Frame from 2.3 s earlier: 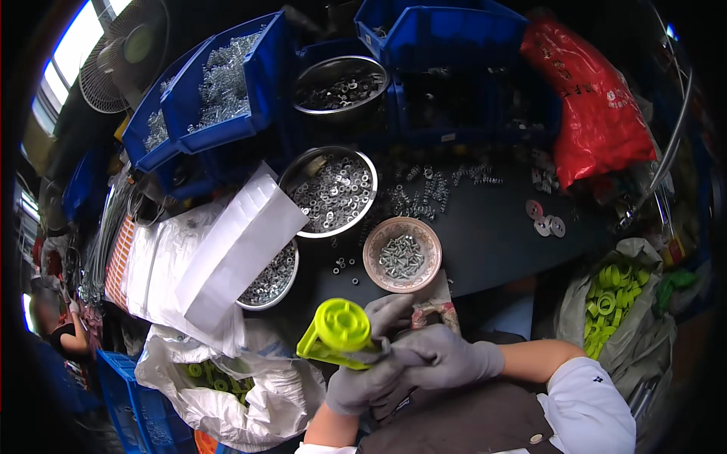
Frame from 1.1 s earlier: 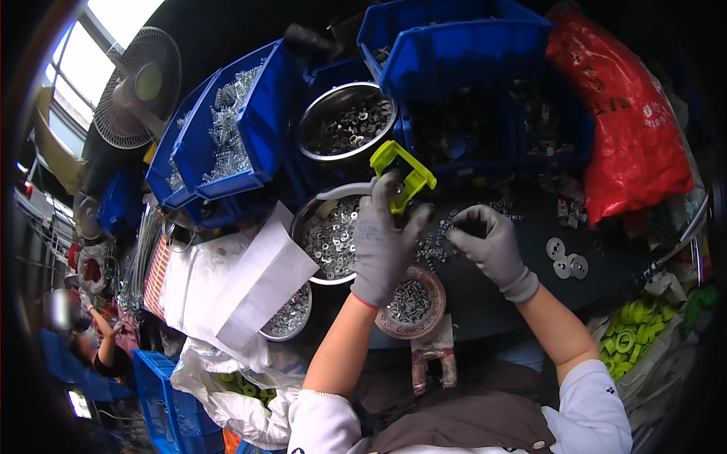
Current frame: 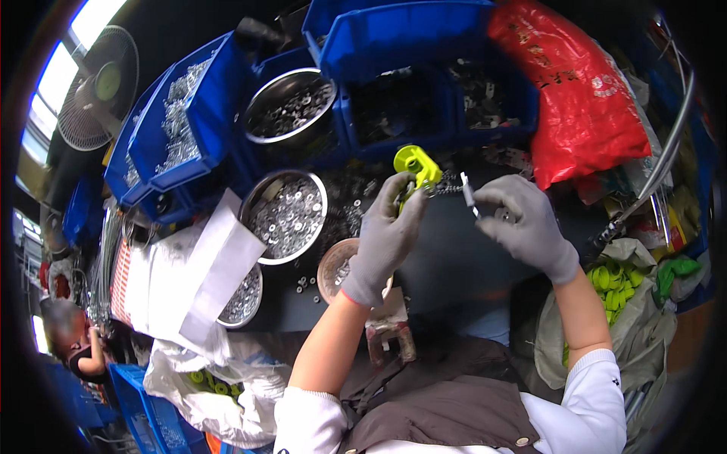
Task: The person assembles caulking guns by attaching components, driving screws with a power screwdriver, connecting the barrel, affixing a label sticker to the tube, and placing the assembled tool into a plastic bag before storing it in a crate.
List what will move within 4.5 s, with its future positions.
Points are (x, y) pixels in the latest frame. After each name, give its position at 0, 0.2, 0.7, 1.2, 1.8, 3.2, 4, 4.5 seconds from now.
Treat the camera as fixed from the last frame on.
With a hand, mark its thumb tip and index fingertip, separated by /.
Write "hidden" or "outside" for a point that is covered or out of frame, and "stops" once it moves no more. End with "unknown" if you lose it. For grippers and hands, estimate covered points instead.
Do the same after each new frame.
green caulking gun frame with grey trigger: (418, 173) (415, 175) (313, 156) (339, 301) (356, 296) (346, 280) (315, 287) (281, 289)
small metal push plate: (469, 195) (441, 214) (318, 161) hidden hidden hidden hidden hidden
small coil spring: (450, 190) (426, 203) hidden hidden hidden hidden hidden hidden
left hand: (418, 193)/(411, 176) (422, 198)/(410, 183) (348, 205)/(335, 145) (346, 308)/(340, 307) (356, 301)/(349, 296) (350, 291)/(347, 285) (341, 298)/(317, 285) (337, 316)/(276, 290)
right hand: (485, 225)/(480, 200) (463, 245)/(454, 220) (345, 209)/(330, 169) (310, 127)/(302, 92) (315, 129)/(300, 100) (416, 233)/(411, 221) (418, 277)/(397, 243) (432, 279)/(443, 270)

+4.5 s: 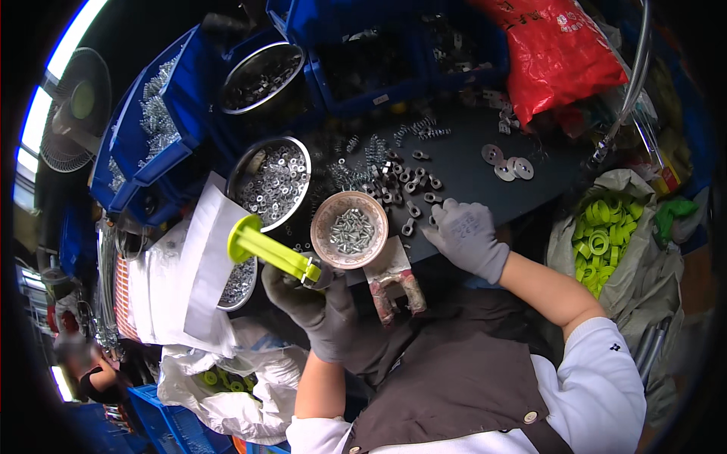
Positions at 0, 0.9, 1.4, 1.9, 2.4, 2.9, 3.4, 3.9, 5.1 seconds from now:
green caulking gun frame with grey trigger: (273, 252) (486, 218) (483, 219) (486, 224) (478, 216) (353, 206) (333, 190) (343, 275) (395, 311)
long steel plunger rod: hidden hidden hidden (689, 161) (639, 64) (463, 205) (463, 227) (410, 241) hidden
left hand: (335, 271)/(269, 254) (464, 271)/(457, 222) (458, 253)/(472, 218) (462, 256)/(478, 222) (460, 243)/(472, 208) (381, 217)/(361, 174) (370, 228)/(323, 176) (417, 331)/(334, 268) (439, 143)/(437, 132)
right hand: (430, 230)/(439, 219) (532, 222)/(529, 216) (676, 171)/(673, 158) (668, 112)/(653, 116) (652, 98)/(654, 98) (561, 253)/(540, 236) (493, 258)/(470, 232) (458, 282)/(426, 255) (580, 266)/(588, 248)

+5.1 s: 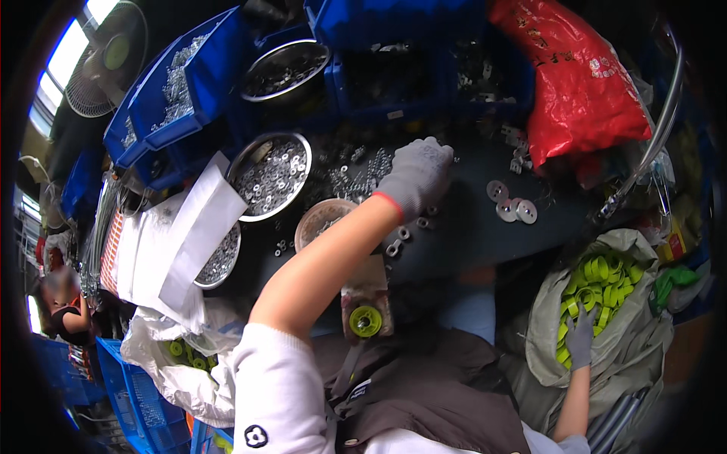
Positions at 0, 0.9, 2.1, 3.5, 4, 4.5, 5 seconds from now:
green plastic ring cap: hidden (618, 304) (374, 316) (367, 320) stops
round metal disc: (498, 191) (498, 191) (506, 187) (366, 319) stops
black power screwdriver: hidden hidden hidden (604, 226) (560, 284) (537, 289) (541, 282)
small silver screw: hidden hidden hidden hidden (352, 261) (356, 307) (364, 312)
left hand: (448, 169)/(448, 157) (392, 162)/(375, 153) (390, 331)/(370, 288) (344, 225)/(338, 218) (343, 264)/(350, 252) (340, 305)/(355, 294) (348, 322)/(355, 304)
right hand: (568, 320)/(580, 304) (608, 312)/(610, 309) (510, 195)/(521, 183) (579, 233)/(588, 221) (557, 336)/(579, 215) (514, 321)/(501, 202) (524, 289)/(510, 199)

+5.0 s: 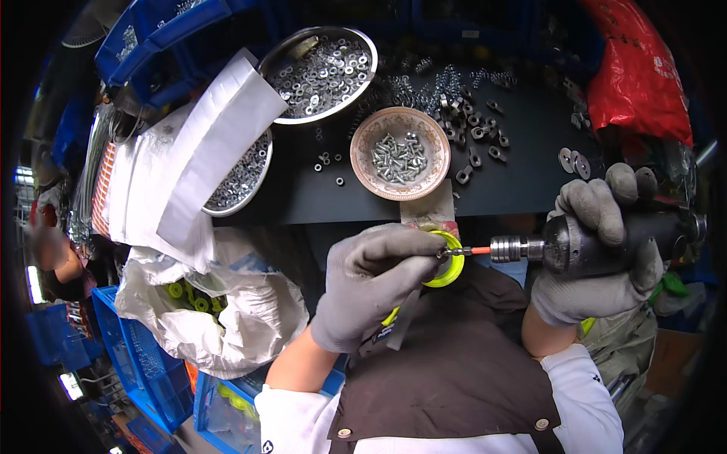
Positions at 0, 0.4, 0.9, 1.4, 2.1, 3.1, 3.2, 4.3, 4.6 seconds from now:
black power screwdriver: (602, 243) (605, 240) (598, 232) (604, 225) (592, 208) (578, 203) (577, 204) (596, 271) (592, 261)
left hand: (425, 264)/(435, 241) (416, 285)/(430, 218) (433, 264)/(440, 241) (207, 78)/(198, 72) unknown
right hand: (649, 249)/(637, 159) (657, 237)/(642, 177) (644, 238)/(624, 159) (624, 221)/(625, 168) (595, 196)/(598, 157) (585, 187)/(584, 154) (584, 188)/(583, 155) (611, 264)/(617, 219) (604, 255)/(610, 208)

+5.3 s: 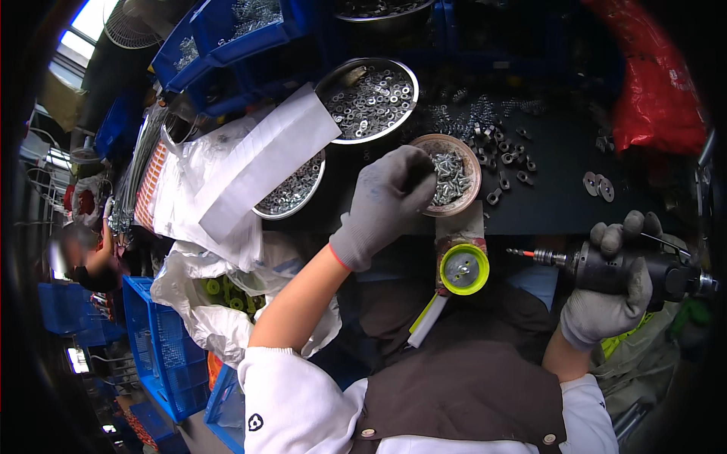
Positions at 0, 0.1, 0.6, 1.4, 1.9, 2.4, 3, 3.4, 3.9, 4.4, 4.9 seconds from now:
green caulking gun frame with grey trigger: (457, 279) (457, 279) (457, 279) (461, 276) (466, 279) (472, 280) (458, 277) stops
black power screwdriver: (622, 271) (632, 270) (616, 270) (632, 266) (609, 285) (609, 276) (623, 272) (639, 282) (627, 291) (631, 276) (601, 278)
small silver screw: hidden (439, 203) (461, 263) (484, 257) (457, 249) (427, 253) hidden hidden hidden hidden hidden
small silver screw: hidden hidden hidden hidden hidden hidden hidden (467, 227) (477, 273) (475, 301) (444, 278)
left hand: (431, 183)/(430, 172) (435, 205)/(437, 191) (447, 264)/(455, 255) (448, 309)/(463, 281) (461, 329)/(477, 287) (460, 329)/(472, 288) (446, 191)/(434, 185) (456, 233)/(459, 221) (465, 277)/(476, 265) (450, 304)/(465, 276) (404, 305)/(411, 286)
right hand: (636, 265)/(643, 203) (647, 274)/(656, 197) (638, 297)/(640, 186) (649, 260)/(642, 190) (574, 273)/(589, 184) (473, 281)/(490, 210) (597, 277)/(608, 176) (669, 322)/(688, 204) (653, 334)/(666, 210) (656, 295)/(647, 203) (567, 291)/(580, 203)

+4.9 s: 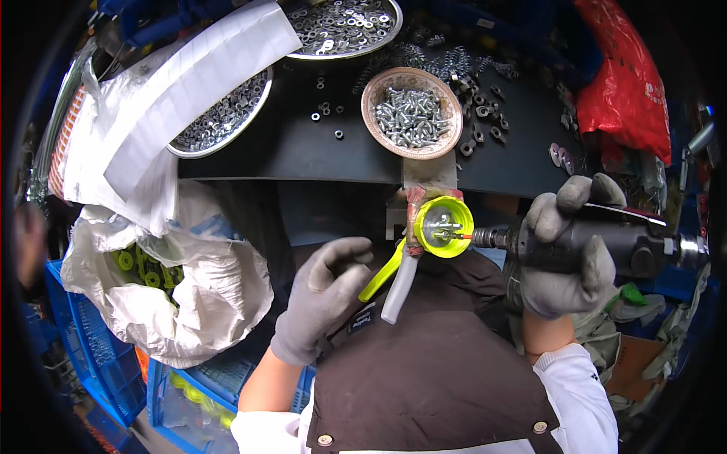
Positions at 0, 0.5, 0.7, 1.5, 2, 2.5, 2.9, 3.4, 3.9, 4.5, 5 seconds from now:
black power screwdriver: (579, 245) (563, 237) (546, 202) (589, 224) (602, 189) stops
left hand: (363, 272)/(367, 248) (413, 306)/(393, 313) (409, 300)/(394, 312) (329, 31)/(323, 25) (315, 32)/(308, 26) (339, 72)/(348, 60) (418, 238)/(411, 233) (407, 231)/(405, 219) (416, 222)/(418, 216) (389, 224)/(398, 215) (417, 212)/(416, 205)
right hand: (596, 251)/(602, 163) (503, 256)/(508, 173) (472, 220)/(495, 137) (582, 210)/(592, 212) unknown

